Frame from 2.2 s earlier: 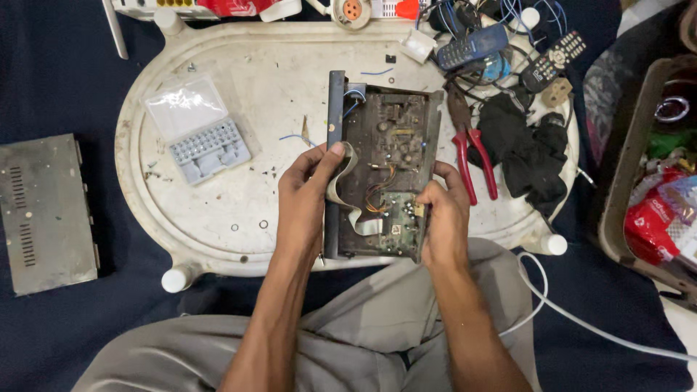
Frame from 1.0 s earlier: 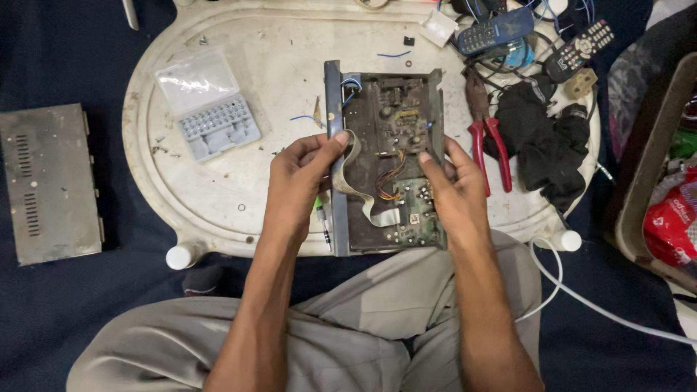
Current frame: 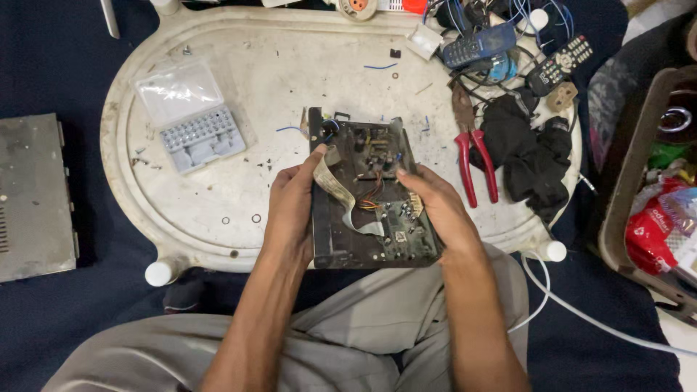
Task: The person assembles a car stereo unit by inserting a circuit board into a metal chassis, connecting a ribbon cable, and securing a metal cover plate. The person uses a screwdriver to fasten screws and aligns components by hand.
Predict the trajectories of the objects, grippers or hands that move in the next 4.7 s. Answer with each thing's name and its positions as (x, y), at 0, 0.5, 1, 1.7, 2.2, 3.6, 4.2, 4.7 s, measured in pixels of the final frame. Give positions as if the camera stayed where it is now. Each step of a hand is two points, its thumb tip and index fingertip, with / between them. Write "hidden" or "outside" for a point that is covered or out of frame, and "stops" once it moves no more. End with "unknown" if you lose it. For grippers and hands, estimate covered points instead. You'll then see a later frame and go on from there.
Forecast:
open stereo chassis with circuit boards and front panel: (368, 192) (370, 189) (370, 182) (371, 176) (374, 171) (377, 157) (380, 153) (382, 158)
left hand: (316, 150)/(321, 167) (316, 156)/(336, 164) (314, 150)/(331, 161) (322, 146)/(334, 152) (328, 148)/(331, 145) (322, 145)/(327, 131) (330, 145)/(335, 127) (335, 152)/(337, 133)
right hand: (403, 173)/(391, 169) (406, 182)/(393, 162) (407, 186)/(396, 160) (402, 181)/(398, 152) (402, 181)/(407, 141) (410, 179)/(427, 128) stops

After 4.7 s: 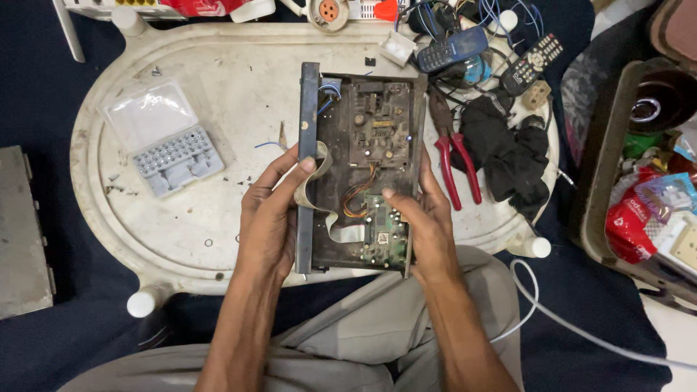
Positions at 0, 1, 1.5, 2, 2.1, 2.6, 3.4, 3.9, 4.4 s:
open stereo chassis with circuit boards and front panel: (359, 171) (364, 167) (364, 168) (374, 169) (374, 169) (380, 172) (374, 164) (378, 160) (377, 171)
left hand: (309, 168)/(311, 146) (294, 163)/(302, 143) (296, 158)/(302, 141) (312, 162)/(316, 140) (312, 161)/(316, 138) (323, 166)/(321, 141) (310, 172)/(301, 135) (322, 171)/(302, 125) (319, 173)/(310, 130)
right hand: (389, 197)/(407, 141) (406, 193)/(419, 138) (406, 195)/(418, 141) (411, 194)/(424, 144) (412, 194)/(426, 143) (414, 197)/(429, 142) (401, 192)/(430, 137) (390, 183)/(411, 144) (394, 194)/(414, 153)

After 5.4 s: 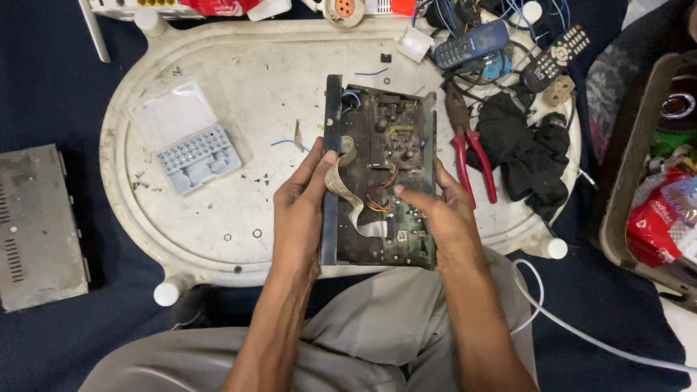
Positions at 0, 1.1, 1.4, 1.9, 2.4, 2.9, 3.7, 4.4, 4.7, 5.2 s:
open stereo chassis with circuit boards and front panel: (380, 176) (385, 164) (391, 163) (394, 164) (383, 165) (381, 169) (382, 169) (394, 171) (393, 171) (378, 169)
left hand: (331, 156)/(326, 141) (327, 157)/(322, 127) (334, 159)/(325, 123) (335, 165)/(327, 124) (329, 163)/(324, 124) (327, 163)/(324, 128) (305, 156)/(328, 131) (360, 175)/(337, 127) (361, 178)/(337, 126) (343, 172)/(321, 127)
right hand: (397, 192)/(409, 154) (401, 186)/(424, 141) (405, 184)/(433, 136) (406, 187)/(428, 146) (400, 188)/(419, 141) (396, 187)/(410, 142) (439, 161)/(404, 152) (436, 182)/(432, 141) (428, 185)/(428, 141) (407, 182)/(413, 137)

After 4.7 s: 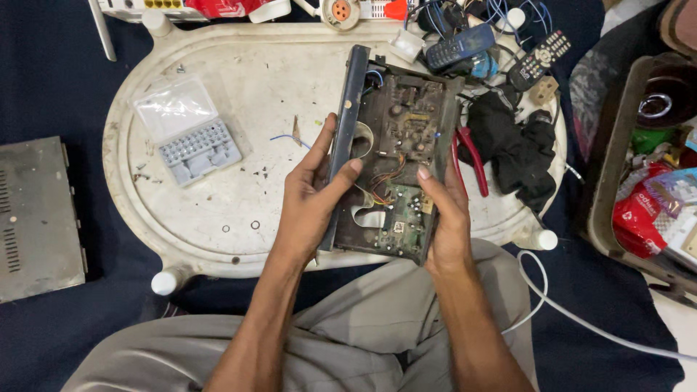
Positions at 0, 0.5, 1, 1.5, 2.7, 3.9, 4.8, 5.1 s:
open stereo chassis with circuit boards and front panel: (390, 161) (376, 159) (375, 156) (378, 156) (367, 164) (345, 143) (373, 149) (372, 150)
left hand: (358, 168)/(334, 117) (340, 162)/(318, 119) (338, 162)/(314, 116) (341, 157)/(342, 144) (331, 163)/(329, 159) (300, 140)/(313, 149) (338, 140)/(349, 147) (351, 152)/(318, 148)
right hand: (424, 174)/(424, 132) (403, 172)/(409, 129) (394, 163)/(402, 129) (404, 162)/(411, 131) (396, 161)/(389, 143) (374, 202)/(365, 190) (370, 209)/(365, 205) (367, 210)/(361, 204)

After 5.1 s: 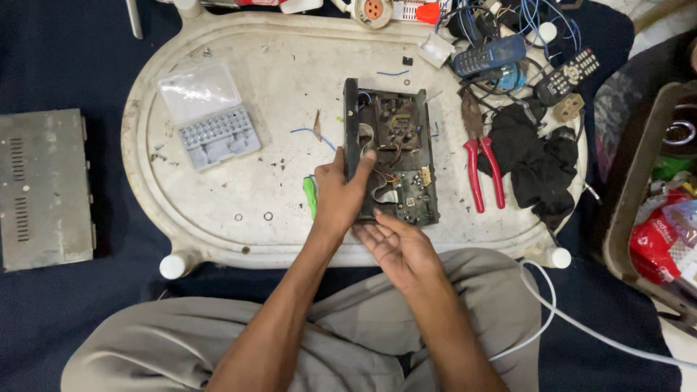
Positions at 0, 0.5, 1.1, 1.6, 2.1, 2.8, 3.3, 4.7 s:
vented metal cover plate: (44, 188) (44, 188) (44, 188) (44, 188) (44, 188) (44, 188) (44, 188) (373, 76)
left hand: (373, 155)/(339, 148) (364, 185)/(345, 170) (366, 188)/(342, 169) (340, 161)/(336, 153) (305, 155)/(295, 145) (107, 201)/(118, 188) (81, 212)/(84, 200) (283, 132)/(309, 116)
right hand: (381, 212)/(376, 206) (381, 215)/(372, 213) (377, 207)/(363, 243) (363, 199)/(353, 218) (342, 159)/(331, 152) (108, 176)/(95, 168) (83, 187)/(57, 170) (323, 163)/(340, 127)

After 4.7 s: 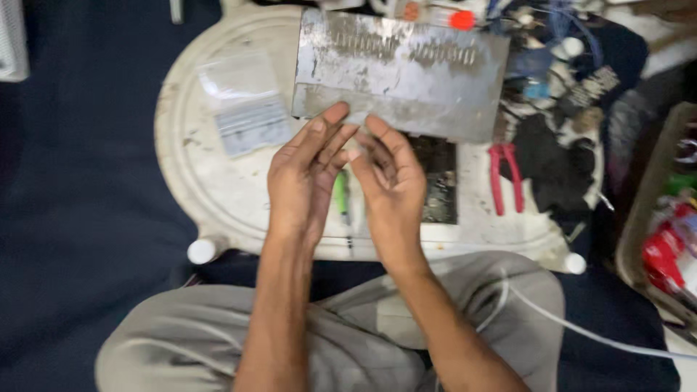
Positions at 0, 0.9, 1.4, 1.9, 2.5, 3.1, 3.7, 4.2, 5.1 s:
open stereo chassis with circuit boards and front panel: (428, 180) (428, 180) (428, 180) (428, 180) (388, 148) (381, 153) (381, 153) (381, 152) (373, 140)
vented metal cover plate: (400, 76) (448, 128) (447, 131) (431, 123) (439, 147) (425, 152) (424, 151) (422, 154) (419, 160)
left hand: (317, 123)/(340, 110) (388, 167)/(401, 159) (390, 140)/(392, 121) (418, 149)/(404, 125) (419, 163)/(408, 134) (389, 171)/(371, 151) (389, 175)/(375, 151) (408, 172)/(369, 153) (385, 147)/(368, 158)
right hand: (353, 156)/(369, 122) (511, 192)/(526, 175) (506, 182)/(515, 158) (468, 180)/(484, 170) (475, 172)/(465, 168) (455, 178)/(448, 175) (455, 179)/(448, 175) (452, 174)/(466, 169) (451, 171)/(452, 166)

